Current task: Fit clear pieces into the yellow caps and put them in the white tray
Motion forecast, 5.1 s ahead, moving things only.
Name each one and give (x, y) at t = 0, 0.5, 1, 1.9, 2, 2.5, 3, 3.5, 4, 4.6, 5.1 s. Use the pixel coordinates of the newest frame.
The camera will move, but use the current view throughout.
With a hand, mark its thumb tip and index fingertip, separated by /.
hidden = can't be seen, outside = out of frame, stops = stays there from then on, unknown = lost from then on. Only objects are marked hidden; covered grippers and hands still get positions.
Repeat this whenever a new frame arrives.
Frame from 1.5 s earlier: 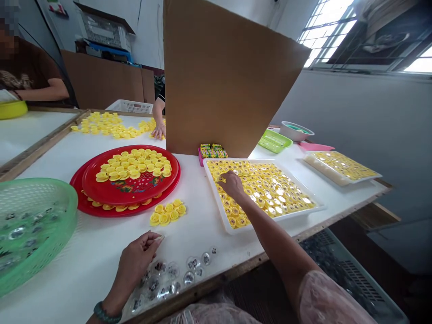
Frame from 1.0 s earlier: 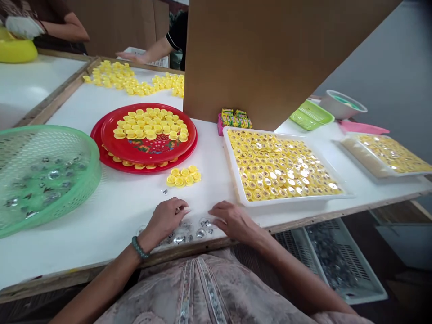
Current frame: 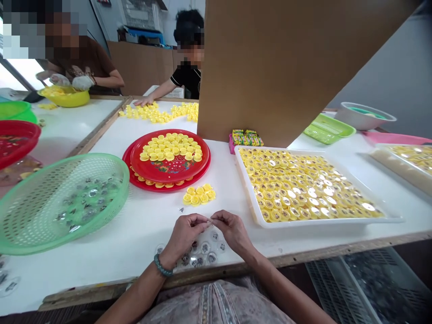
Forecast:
clear round plastic piece: (211, 221) (207, 216) (208, 219) (208, 222) (209, 224) (211, 220) (206, 221) (213, 216) (207, 219) (197, 221) (197, 223)
yellow plastic cap: hidden hidden hidden hidden hidden hidden (186, 199) (187, 198) (189, 217) (194, 225) (196, 225)
left hand: (209, 223)/(210, 221) (205, 217)/(205, 215) (205, 220)/(204, 223) (206, 224)/(208, 222) (205, 225)/(208, 224) (207, 224)/(206, 221) (204, 220)/(200, 219) (186, 203)/(191, 193) (189, 222)/(192, 212) (194, 227)/(197, 216) (195, 229)/(195, 217)
right hand: (212, 219)/(211, 221) (209, 217)/(209, 213) (209, 224)/(205, 210) (209, 224)/(208, 221) (209, 224)/(209, 225) (213, 221)/(213, 218) (204, 226)/(201, 217) (208, 222)/(208, 214) (205, 227)/(202, 218) (201, 228)/(192, 225) (200, 228)/(191, 222)

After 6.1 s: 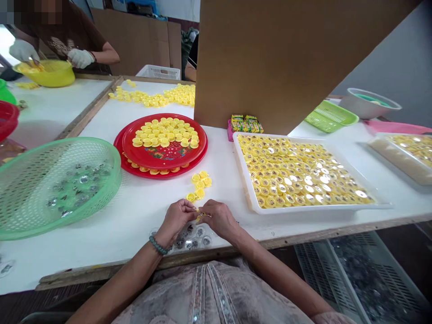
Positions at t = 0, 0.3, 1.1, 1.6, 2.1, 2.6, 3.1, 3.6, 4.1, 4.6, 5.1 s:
clear round plastic piece: (200, 215) (201, 215) (200, 213) (199, 213) (241, 180) (257, 159) hidden hidden hidden hidden hidden
yellow plastic cap: (200, 217) (201, 216) (199, 214) (199, 215) (241, 179) (256, 160) hidden hidden hidden hidden hidden
clear round plastic piece: hidden hidden hidden hidden (240, 223) (240, 223) (215, 221) (211, 218) (204, 213) (202, 222) (210, 209)
left hand: (200, 214)/(195, 208) (200, 214)/(195, 209) (199, 211)/(197, 209) (198, 215)/(196, 210) (202, 201)/(197, 200) (184, 197)/(180, 197) (191, 204)/(190, 201) (203, 214)/(206, 207) (202, 210)/(200, 203) (200, 227)/(199, 208) (194, 204)/(194, 187)
right hand: (200, 219)/(199, 217) (200, 219)/(197, 213) (203, 216)/(199, 211) (201, 216)/(205, 217) (242, 181)/(241, 176) (259, 157)/(262, 160) (218, 226)/(214, 224) (215, 217)/(210, 219) (209, 208)/(208, 212) (203, 232)/(195, 217) (203, 218)/(205, 208)

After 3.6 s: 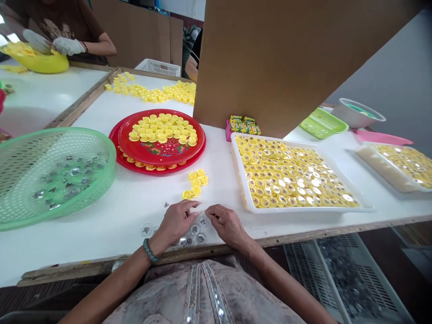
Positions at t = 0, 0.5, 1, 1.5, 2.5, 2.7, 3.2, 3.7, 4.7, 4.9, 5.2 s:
clear round plastic piece: (207, 216) (200, 210) (197, 220) (206, 207) (206, 212) (202, 208) (194, 203) (194, 204) stops
yellow plastic cap: (187, 194) (187, 194) (187, 194) (187, 194) (189, 205) (194, 206) (196, 204) (195, 206) (195, 212) stops
left hand: (198, 212)/(202, 205) (198, 208)/(196, 201) (195, 224)/(195, 206) (190, 201)/(190, 184) (187, 207)/(194, 200) (192, 207)/(197, 204) (193, 208)/(193, 197) (190, 207)/(194, 199) (195, 209)/(194, 201) stops
right hand: (211, 216)/(206, 217) (205, 206)/(204, 209) (198, 229)/(191, 214) (199, 215)/(201, 206) (206, 219)/(204, 207) (202, 213)/(198, 202) (203, 205)/(196, 205) (195, 210)/(194, 203) (198, 212)/(195, 212) stops

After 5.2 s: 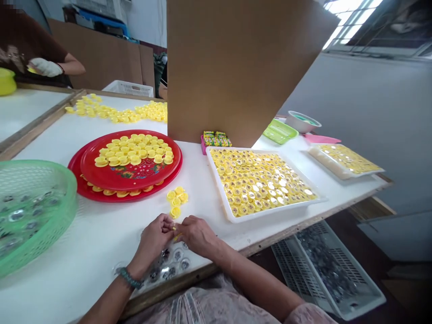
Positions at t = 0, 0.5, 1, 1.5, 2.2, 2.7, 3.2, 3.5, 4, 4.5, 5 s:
clear round plastic piece: (175, 229) (177, 234) (241, 170) hidden hidden hidden hidden hidden hidden hidden hidden
yellow plastic cap: (176, 235) (177, 237) (240, 170) hidden hidden hidden hidden hidden hidden hidden hidden
clear round plastic piece: hidden hidden (217, 237) (217, 237) (195, 237) (190, 225) (183, 229) (185, 230) (186, 225) (192, 223) (193, 218)
left hand: (177, 231)/(173, 225) (185, 233)/(173, 233) (176, 221)/(168, 227) (173, 222)/(168, 225) (187, 233)/(193, 229) (186, 227)/(184, 219) (183, 232)/(182, 228) (180, 227)/(178, 229) (185, 220)/(182, 219) (178, 216)/(173, 212) (178, 221)/(175, 216)
right hand: (181, 235)/(180, 234) (183, 239)/(184, 237) (240, 171)/(239, 165) (238, 181)/(235, 168) (198, 236)/(195, 238) (193, 222)/(187, 227) (187, 229)/(180, 227) (181, 236)/(178, 226) (183, 231)/(182, 221) (189, 231)/(187, 220) (192, 224)/(187, 216)

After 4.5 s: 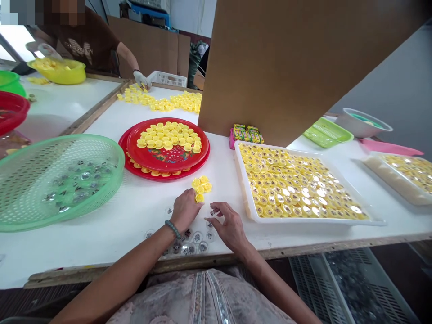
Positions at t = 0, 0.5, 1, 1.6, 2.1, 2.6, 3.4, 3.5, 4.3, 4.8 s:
clear round plastic piece: (213, 212) (215, 207) (212, 207) (207, 205) (206, 208) (206, 208) (249, 183) (270, 168) (272, 164) hidden
yellow plastic cap: (199, 197) (202, 200) (206, 205) (206, 206) (206, 210) (205, 210) (248, 182) (269, 169) (271, 165) hidden
left hand: (201, 202)/(196, 198) (200, 206)/(199, 202) (195, 206)/(200, 207) (201, 205)/(205, 205) (205, 205)/(205, 202) (210, 207)/(202, 205) (210, 202)/(203, 205) stops
right hand: (211, 218)/(210, 208) (214, 212)/(210, 204) (213, 211)/(209, 203) (210, 208)/(204, 205) (208, 212)/(205, 208) (208, 211)/(207, 208) (249, 184)/(249, 177) (268, 172)/(268, 166) (275, 168)/(274, 160) (235, 235)/(234, 237)

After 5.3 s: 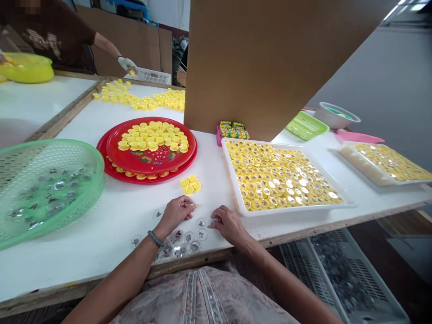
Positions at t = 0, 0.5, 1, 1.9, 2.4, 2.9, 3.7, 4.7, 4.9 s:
clear round plastic piece: (215, 221) (205, 209) (198, 208) (204, 206) (194, 203) (193, 204) (195, 207) (203, 207) (233, 182)
yellow plastic cap: (188, 190) (188, 190) (188, 190) (191, 202) (192, 203) (192, 205) (195, 208) (203, 206) (234, 181)
left hand: (198, 205)/(194, 205) (202, 209)/(205, 208) (197, 204)/(198, 205) (188, 198)/(187, 195) (190, 199)/(193, 200) (192, 201)/(193, 199) (198, 202)/(193, 201) stops
right hand: (212, 225)/(212, 220) (205, 208)/(205, 208) (199, 211)/(197, 201) (202, 210)/(201, 201) (195, 205)/(194, 205) (197, 203)/(195, 207) (196, 208)/(193, 206) (204, 211)/(206, 208) (239, 183)/(237, 179)

